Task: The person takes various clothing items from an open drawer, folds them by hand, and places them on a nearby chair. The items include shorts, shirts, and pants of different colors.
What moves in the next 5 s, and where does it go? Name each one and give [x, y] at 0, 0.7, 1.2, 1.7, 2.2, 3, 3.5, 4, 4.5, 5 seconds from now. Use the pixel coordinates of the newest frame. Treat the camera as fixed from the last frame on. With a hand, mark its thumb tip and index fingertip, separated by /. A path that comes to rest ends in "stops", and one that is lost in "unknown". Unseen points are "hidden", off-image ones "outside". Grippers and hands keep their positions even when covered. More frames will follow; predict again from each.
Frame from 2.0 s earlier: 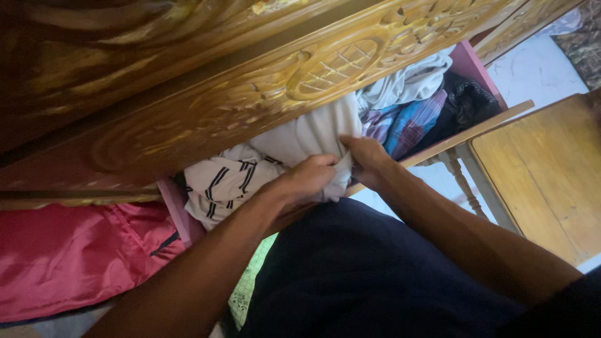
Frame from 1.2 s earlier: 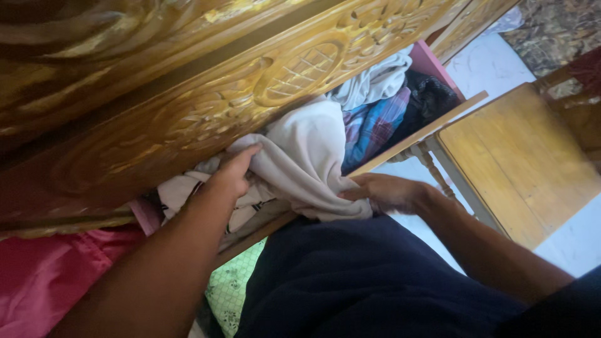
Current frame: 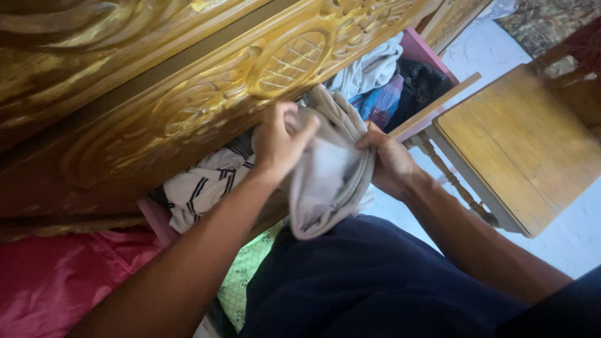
light grey sweatpants: [329, 164] [349, 168] [374, 167] [430, 171] [449, 179] [485, 203] [565, 244] [525, 222] [498, 213] [527, 195]
left hand: [318, 119]/[295, 108] [386, 116]/[391, 115] [396, 105]/[404, 105] [476, 122]/[480, 122] [476, 228]/[522, 172] [407, 177]/[416, 162] [515, 219]/[545, 199] outside/[547, 172] [561, 190]/[552, 190] [549, 127]/[550, 134]
right hand: [360, 146]/[347, 129] [419, 127]/[403, 120] [456, 156]/[441, 153] [490, 171]/[468, 156] [538, 187]/[518, 176] outside outside outside outside/[573, 216] outside

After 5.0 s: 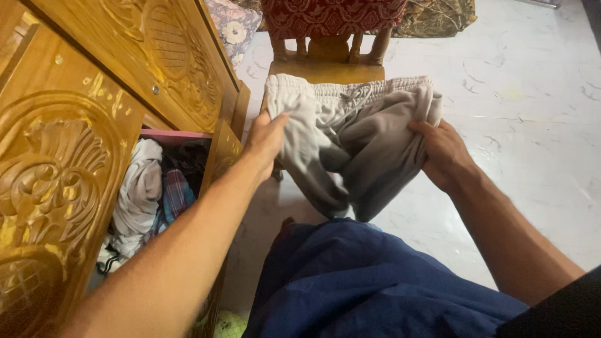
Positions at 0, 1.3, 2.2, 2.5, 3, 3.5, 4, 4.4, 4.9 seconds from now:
light grey sweatpants: [352, 141] [347, 103] [327, 114] stops
light grey sweatpants: [138, 192] [138, 192] [138, 192] [138, 192] [138, 192] [138, 192] [138, 192] [138, 192] [107, 191]
left hand: [283, 118]/[294, 117] [281, 28]/[269, 17] [282, 81]/[281, 82] [260, 123]/[263, 119] [201, 226]/[202, 219] [141, 267]/[145, 259] [132, 244]/[127, 238] [138, 237]/[127, 226] [143, 224]/[137, 219]
right hand: [416, 121]/[404, 122] [422, 31]/[426, 36] [337, 68]/[334, 78] [309, 101]/[307, 106] [250, 182]/[251, 180] [191, 199]/[187, 199] [150, 214]/[151, 210] [159, 203]/[162, 201] [163, 207]/[166, 207]

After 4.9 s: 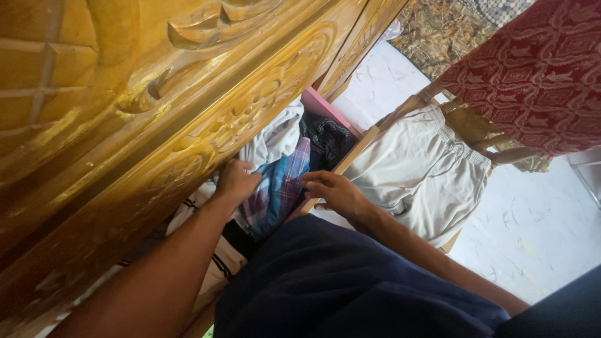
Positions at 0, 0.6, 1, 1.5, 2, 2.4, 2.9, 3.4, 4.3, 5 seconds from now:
light grey sweatpants: [274, 139] [278, 151] [285, 156] [290, 175] [319, 191] [305, 201] [383, 178] [372, 184] [402, 180] [410, 180]
left hand: [258, 175]/[251, 165] [283, 185]/[278, 189] [306, 183]/[303, 186] [349, 234]/[355, 235] [257, 165]/[283, 187] [279, 154]/[296, 154] [349, 240]/[373, 203] [356, 170]/[370, 167] [394, 163]/[412, 159] [464, 148]/[454, 148]
right hand: [310, 185]/[303, 181] [305, 192]/[301, 180] [303, 209]/[300, 194] [330, 173]/[314, 189] [348, 190]/[324, 185] [332, 203]/[325, 205] [401, 155]/[373, 149] [406, 177]/[377, 172] [462, 188]/[422, 178] [464, 222]/[523, 195]

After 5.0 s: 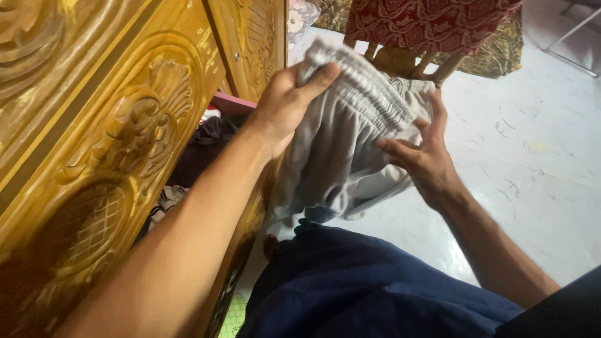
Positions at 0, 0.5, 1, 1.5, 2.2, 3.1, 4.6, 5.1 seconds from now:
light grey sweatpants: [338, 131] [341, 127] [369, 144] [386, 145] [379, 119] [402, 120] [366, 114] [366, 114]
left hand: [332, 74]/[337, 80] [360, 54]/[360, 63] [344, 63]/[344, 62] [359, 51]/[357, 48] [369, 2]/[364, 5] [404, 13]/[393, 18] [318, 121]/[319, 122] [219, 195]/[222, 194]
right hand: [386, 144]/[431, 99] [384, 195]/[387, 177] [488, 144]/[490, 138] [511, 117]/[505, 111] [506, 64]/[499, 62] [502, 50]/[503, 56] [375, 110]/[365, 116] [298, 155]/[292, 159]

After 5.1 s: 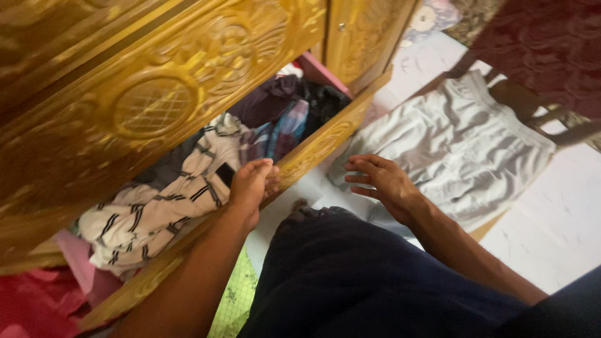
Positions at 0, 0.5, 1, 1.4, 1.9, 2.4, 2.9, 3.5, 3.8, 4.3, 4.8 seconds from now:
blue and purple plaid cloth: [275, 134] [275, 134] [267, 145] [270, 146] [269, 140] [264, 136] [256, 99] [289, 116] [303, 126] [327, 158] [358, 144]
left hand: [269, 163]/[272, 162] [235, 154]/[241, 153] [229, 134]/[234, 133] [225, 131]/[231, 134] [232, 133]/[238, 135] [240, 138]/[245, 140] [223, 122]/[247, 145] [241, 104]/[254, 106] [254, 103]/[268, 110] [310, 131]/[322, 136] [319, 114]/[323, 122]
right hand: [359, 161]/[351, 162] [302, 138]/[299, 139] [285, 139]/[281, 132] [289, 132]/[281, 122] [284, 124]/[289, 95] [278, 115]/[281, 116] [286, 83]/[272, 83] [342, 96]/[327, 104] [352, 130]/[365, 119] [353, 136]/[329, 140] [364, 146]/[375, 122]

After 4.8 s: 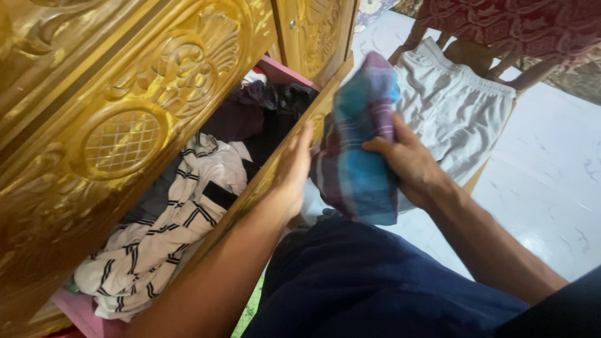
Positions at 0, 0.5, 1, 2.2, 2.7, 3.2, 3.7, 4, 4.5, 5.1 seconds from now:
blue and purple plaid cloth: [357, 141] [339, 148] [345, 149] [486, 56] outside outside outside outside outside hidden
left hand: [309, 120]/[311, 123] [320, 132]/[346, 132] [331, 148]/[338, 129] [412, 20]/[435, 49] outside/[480, 9] outside outside outside outside/[400, 11] [291, 105]/[300, 105]
right hand: [365, 144]/[368, 113] [352, 148]/[349, 153] [373, 153]/[384, 139] [485, 45]/[475, 34] outside outside unknown

